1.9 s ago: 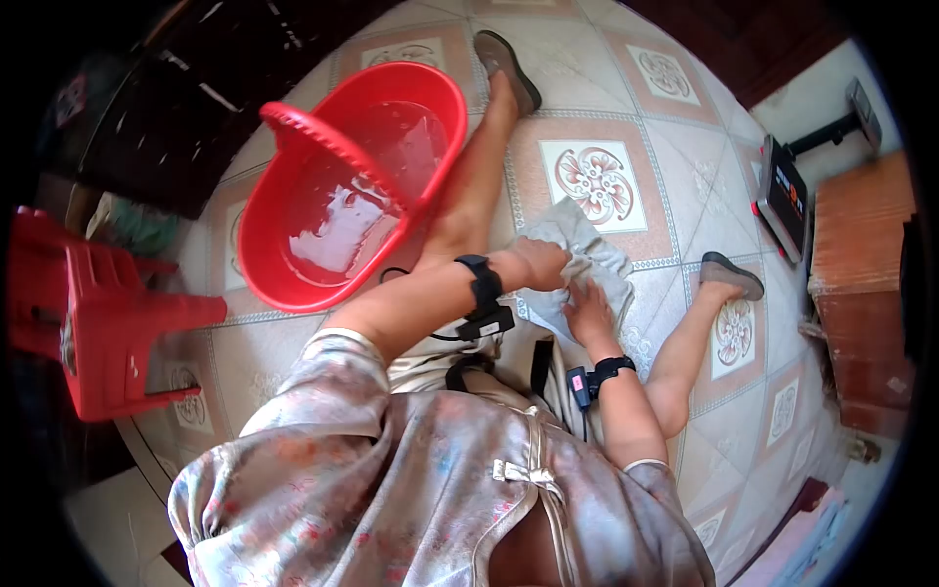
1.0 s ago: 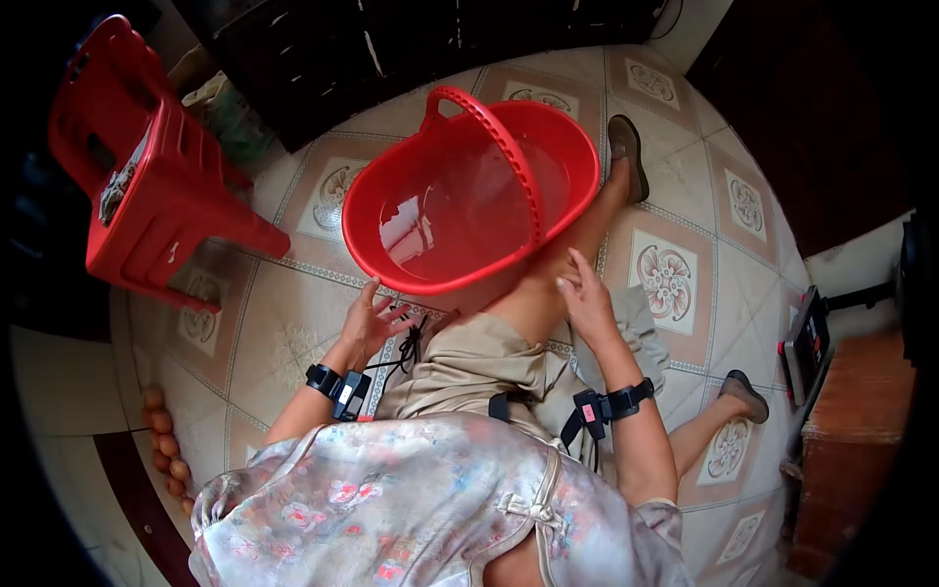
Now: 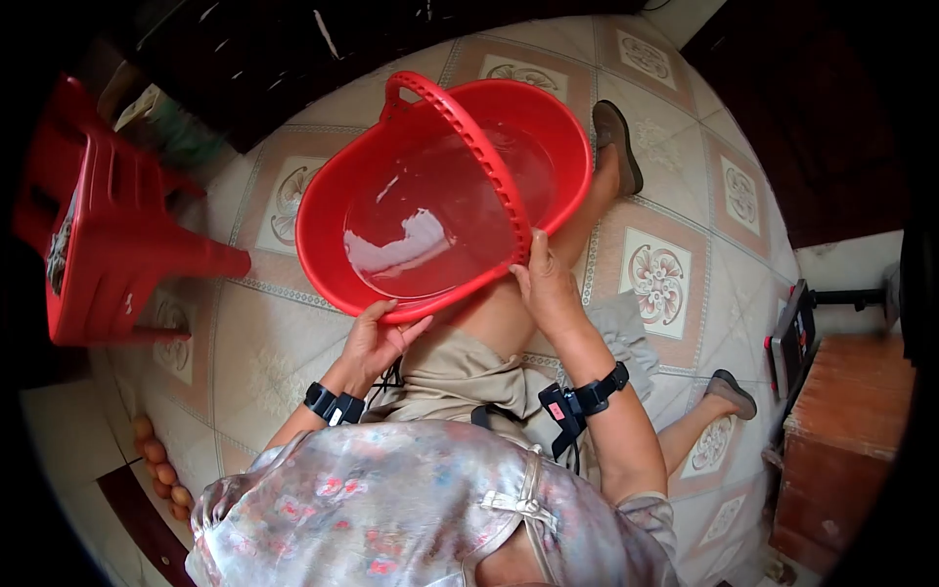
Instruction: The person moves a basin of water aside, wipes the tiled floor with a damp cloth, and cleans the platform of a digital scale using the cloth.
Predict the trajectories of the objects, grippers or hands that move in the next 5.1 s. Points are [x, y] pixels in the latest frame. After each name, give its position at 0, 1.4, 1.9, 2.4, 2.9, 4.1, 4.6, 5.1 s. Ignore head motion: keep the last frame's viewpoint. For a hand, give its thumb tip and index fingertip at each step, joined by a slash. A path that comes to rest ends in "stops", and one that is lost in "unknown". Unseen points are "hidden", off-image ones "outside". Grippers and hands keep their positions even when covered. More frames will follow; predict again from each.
red plastic basin with handle: [443, 198] [400, 117] [408, 92] [396, 68] [383, 56] stops
grey cleaning cloth: [624, 338] [624, 338] [624, 338] [600, 353] [590, 347] [587, 345] [662, 331] [650, 291]
left hand: [394, 300]/[401, 295] [364, 171]/[366, 168] [350, 153]/[355, 153] [399, 113]/[407, 133] [564, 356]/[590, 342] [560, 370]/[589, 347] [650, 351]/[668, 331] [628, 308]/[650, 293]
right hand: [515, 263]/[529, 225] [469, 118]/[481, 101] [505, 164]/[508, 136] [604, 371]/[615, 352] [568, 377]/[589, 360] [577, 373]/[599, 367] [661, 347]/[679, 342] [639, 312]/[663, 303]

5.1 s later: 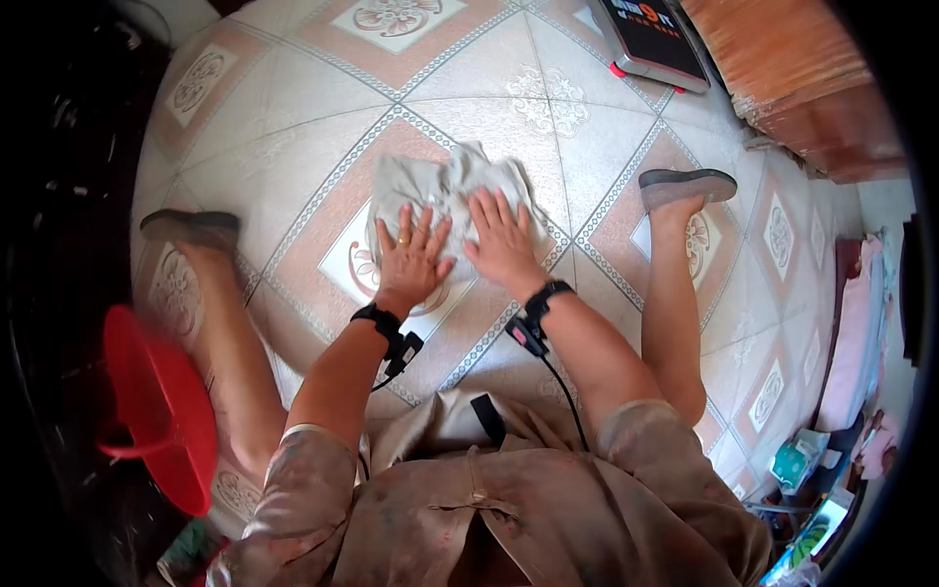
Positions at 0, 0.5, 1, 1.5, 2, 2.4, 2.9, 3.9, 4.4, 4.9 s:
grey cleaning cloth: [452, 205] [488, 319] [522, 164] [501, 286] [455, 275] [424, 189] [432, 217] [423, 223] [417, 226] [497, 256]
left hand: [451, 260]/[447, 218] [472, 359]/[475, 320] [523, 217]/[514, 176] [478, 345]/[482, 304] [448, 311]/[432, 269] [412, 212]/[395, 176] [414, 278]/[396, 241] unknown
right hand: [466, 242]/[475, 197] [497, 334]/[515, 295] [538, 165]/[546, 136] [521, 313]/[534, 270] [482, 296]/[487, 254] [461, 200]/[454, 177] [555, 156]/[566, 157] [542, 155]/[554, 156] [473, 189]/[468, 169] [511, 285]/[517, 253]

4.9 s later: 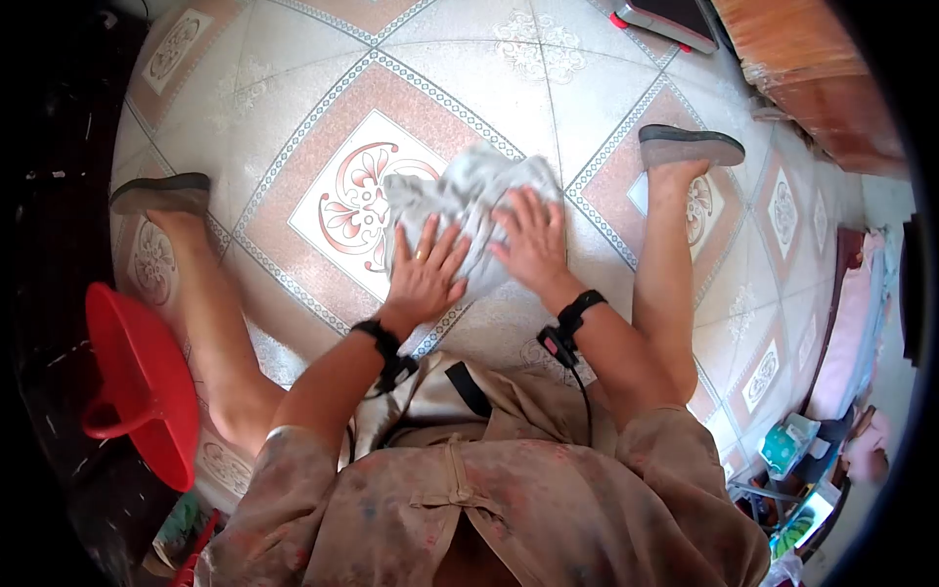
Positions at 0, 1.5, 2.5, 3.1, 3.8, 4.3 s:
grey cleaning cloth: [472, 210] [373, 160] [410, 277] [288, 223] [453, 198] [446, 251]
left hand: [463, 283]/[466, 238] [370, 193]/[353, 154] [412, 330]/[392, 288] [281, 240]/[250, 227] [441, 234]/[421, 188] [431, 310]/[410, 257]
right hand: [490, 242]/[497, 208] [394, 189]/[386, 153] [445, 321]/[436, 284] [315, 255]/[290, 228] [478, 249]/[483, 208] [471, 295]/[474, 281]

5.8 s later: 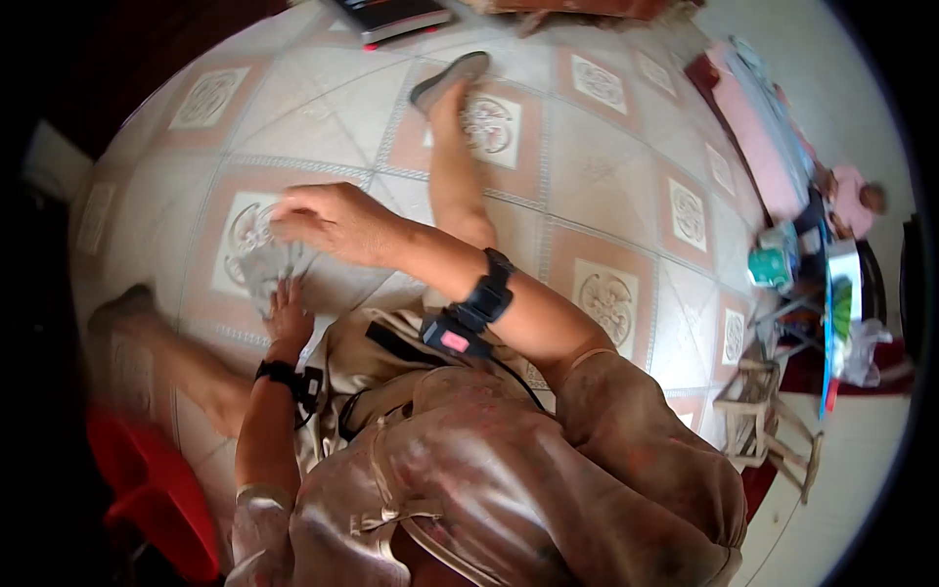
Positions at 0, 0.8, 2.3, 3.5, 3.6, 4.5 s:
grey cleaning cloth: [308, 271] [269, 199] [210, 214] [179, 200] [186, 183] [265, 160]
left hand: [308, 317]/[294, 278] [277, 221]/[266, 197] [220, 240]/[202, 223] [179, 212]/[161, 212] [186, 192]/[169, 187] [270, 197]/[250, 175]
right hand: [283, 235]/[281, 225] [288, 217]/[274, 194] [226, 216]/[209, 210] [197, 215]/[184, 201] [205, 195]/[194, 181] [290, 175]/[292, 153]

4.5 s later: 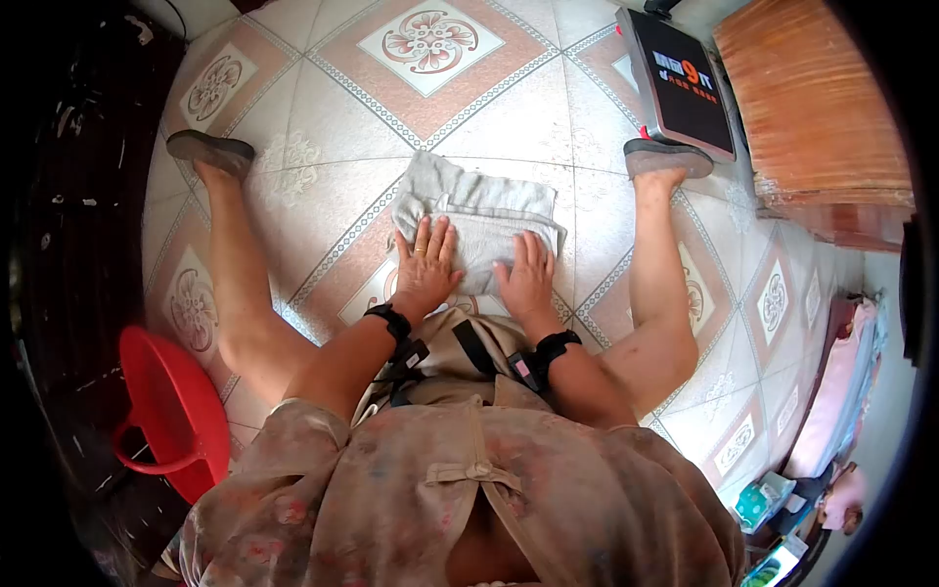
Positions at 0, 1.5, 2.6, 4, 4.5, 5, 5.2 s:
grey cleaning cloth: [477, 220] [486, 237] [469, 258] stops
left hand: [461, 271]/[450, 227] [463, 297]/[463, 261] [448, 266]/[451, 226] stops
right hand: [496, 266]/[512, 238] [508, 256]/[515, 224] [489, 131]/[491, 104] [460, 159]/[447, 138] [444, 151]/[432, 140] [454, 148]/[448, 133] [451, 146]/[441, 136]

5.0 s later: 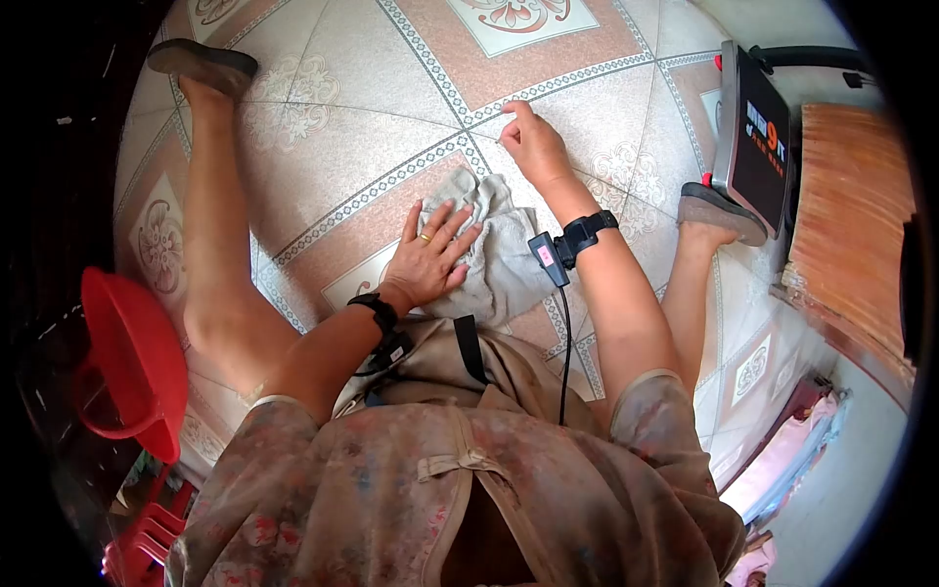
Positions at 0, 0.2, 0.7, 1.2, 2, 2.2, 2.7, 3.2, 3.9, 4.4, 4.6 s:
right hand: [507, 132]/[505, 111] [505, 131]/[497, 115] [523, 158]/[549, 131] [460, 325]/[514, 240] [442, 389]/[466, 345] [459, 365]/[497, 304] [465, 371]/[484, 281] [416, 373]/[390, 348] [279, 393]/[260, 352] [316, 334]/[303, 299] [325, 321]/[310, 290]

